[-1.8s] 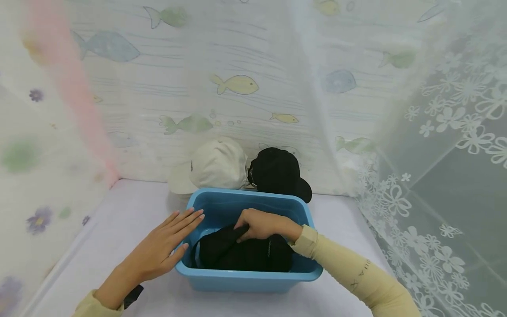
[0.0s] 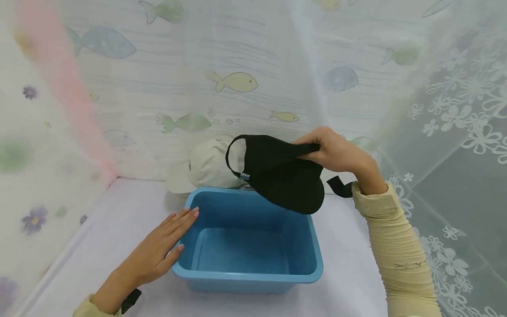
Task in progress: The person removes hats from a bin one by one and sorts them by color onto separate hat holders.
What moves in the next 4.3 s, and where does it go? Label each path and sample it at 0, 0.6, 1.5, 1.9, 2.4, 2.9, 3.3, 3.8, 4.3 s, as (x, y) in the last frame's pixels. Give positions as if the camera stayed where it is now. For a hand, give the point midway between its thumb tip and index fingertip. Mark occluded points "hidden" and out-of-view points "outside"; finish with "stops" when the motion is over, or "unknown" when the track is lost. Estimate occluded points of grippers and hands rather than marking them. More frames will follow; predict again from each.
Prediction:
left hand: (189, 230) (191, 233) (190, 233) (190, 233) (199, 227) (247, 179) (257, 152) (252, 147) (254, 154)
right hand: (289, 155) (292, 147) (277, 156) (276, 155) (278, 154) (302, 159) (313, 185) (312, 192) (310, 193)

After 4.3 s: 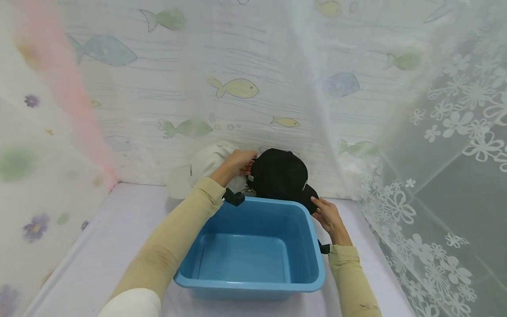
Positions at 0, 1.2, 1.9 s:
left hand: (254, 158) (262, 160) (262, 168)
right hand: (311, 197) (312, 186) (309, 188)

